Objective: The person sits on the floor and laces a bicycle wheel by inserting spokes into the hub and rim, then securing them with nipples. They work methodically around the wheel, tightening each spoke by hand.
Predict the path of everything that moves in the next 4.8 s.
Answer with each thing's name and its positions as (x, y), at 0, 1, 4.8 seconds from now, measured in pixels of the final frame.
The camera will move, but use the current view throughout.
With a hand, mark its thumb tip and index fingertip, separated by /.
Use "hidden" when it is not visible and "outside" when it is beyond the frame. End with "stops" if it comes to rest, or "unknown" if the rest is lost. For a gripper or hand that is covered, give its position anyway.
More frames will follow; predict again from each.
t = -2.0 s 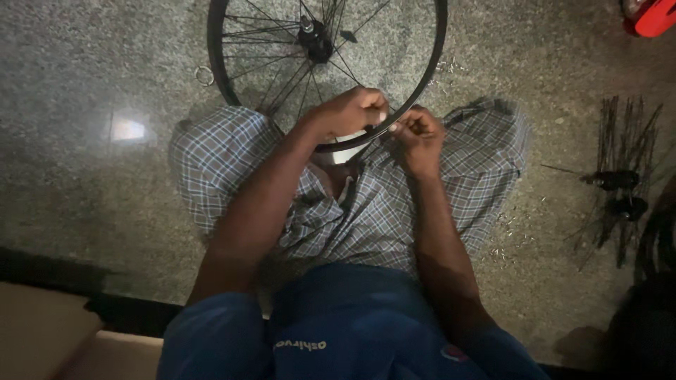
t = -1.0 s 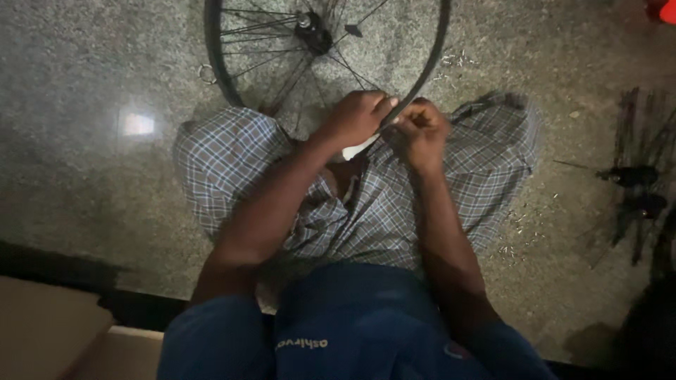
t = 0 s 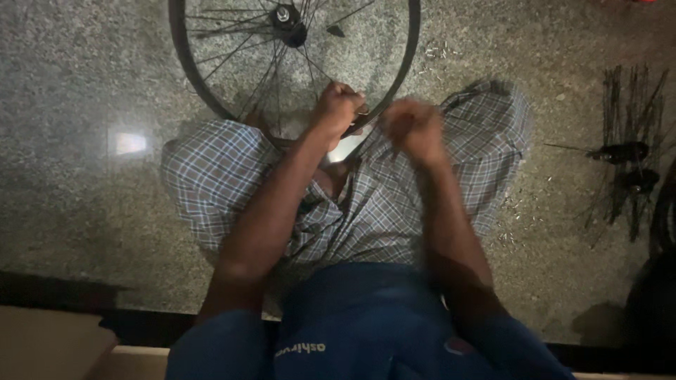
black spoked bicycle wheel: (290, 26) (295, 24) (346, 32)
left hand: (363, 95)/(351, 99) (359, 101)/(351, 102) outside
right hand: (414, 110)/(394, 109) (414, 65)/(415, 62) (359, 99)/(356, 71)

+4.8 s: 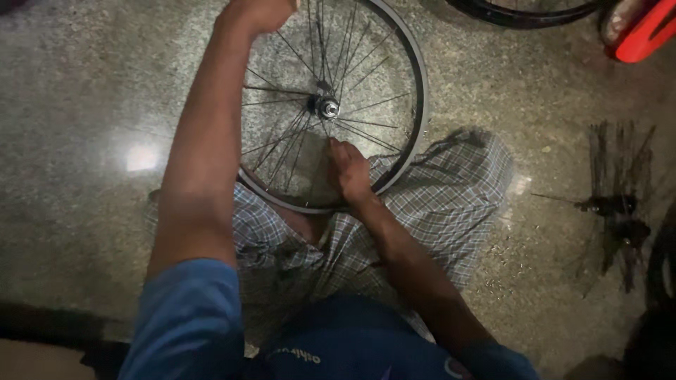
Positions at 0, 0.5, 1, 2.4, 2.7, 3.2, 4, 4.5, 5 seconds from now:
right hand: (337, 163)/(333, 138) (337, 160)/(335, 140) (341, 164)/(336, 142) (340, 162)/(335, 152) (338, 160)/(333, 151) (337, 159)/(332, 150) (347, 158)/(343, 153) (347, 156)/(341, 149) (350, 155)/(347, 152)

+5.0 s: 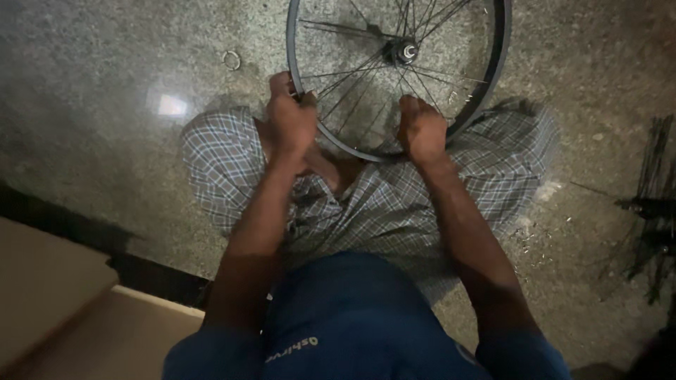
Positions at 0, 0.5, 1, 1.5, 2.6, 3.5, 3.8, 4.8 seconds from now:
black spoked bicycle wheel: (401, 51) (406, 51) (408, 52) (411, 52) (394, 44) (352, 36) (348, 38) (352, 43)
left hand: (309, 93)/(293, 78) (315, 90)/(301, 76) (299, 78)/(300, 73) (309, 87)/(305, 77) (399, 137)/(393, 128) (395, 112)/(390, 112) (397, 114)/(390, 106) (399, 115)/(398, 111)
right hand: (407, 115)/(404, 110) (410, 114)/(407, 105) (412, 113)/(409, 105) (415, 114)/(413, 104) (498, 116)/(505, 105) (473, 111)/(471, 109) (454, 137)/(445, 130) (413, 140)/(419, 137)

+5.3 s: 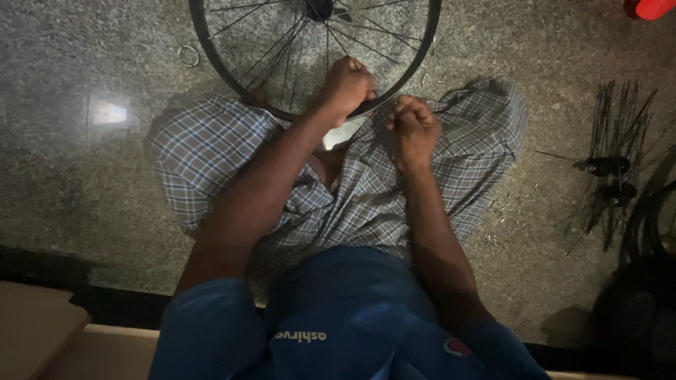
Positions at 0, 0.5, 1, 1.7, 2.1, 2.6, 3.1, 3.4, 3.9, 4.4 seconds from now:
left hand: (373, 81)/(370, 83) (373, 84)/(366, 76) (373, 85)/(366, 80) (373, 87)/(367, 84) (375, 85)/(364, 86) (371, 85)/(359, 87) (372, 85)/(359, 87) (372, 88)/(362, 77) (375, 88)/(366, 97) (372, 88)/(365, 94)
right hand: (401, 108)/(400, 101) (388, 108)/(392, 104) (383, 109)/(387, 109) (384, 108)/(385, 107) (386, 106)/(387, 109) (382, 107)/(381, 108) (380, 106)/(382, 107) (378, 105)/(382, 105) stops

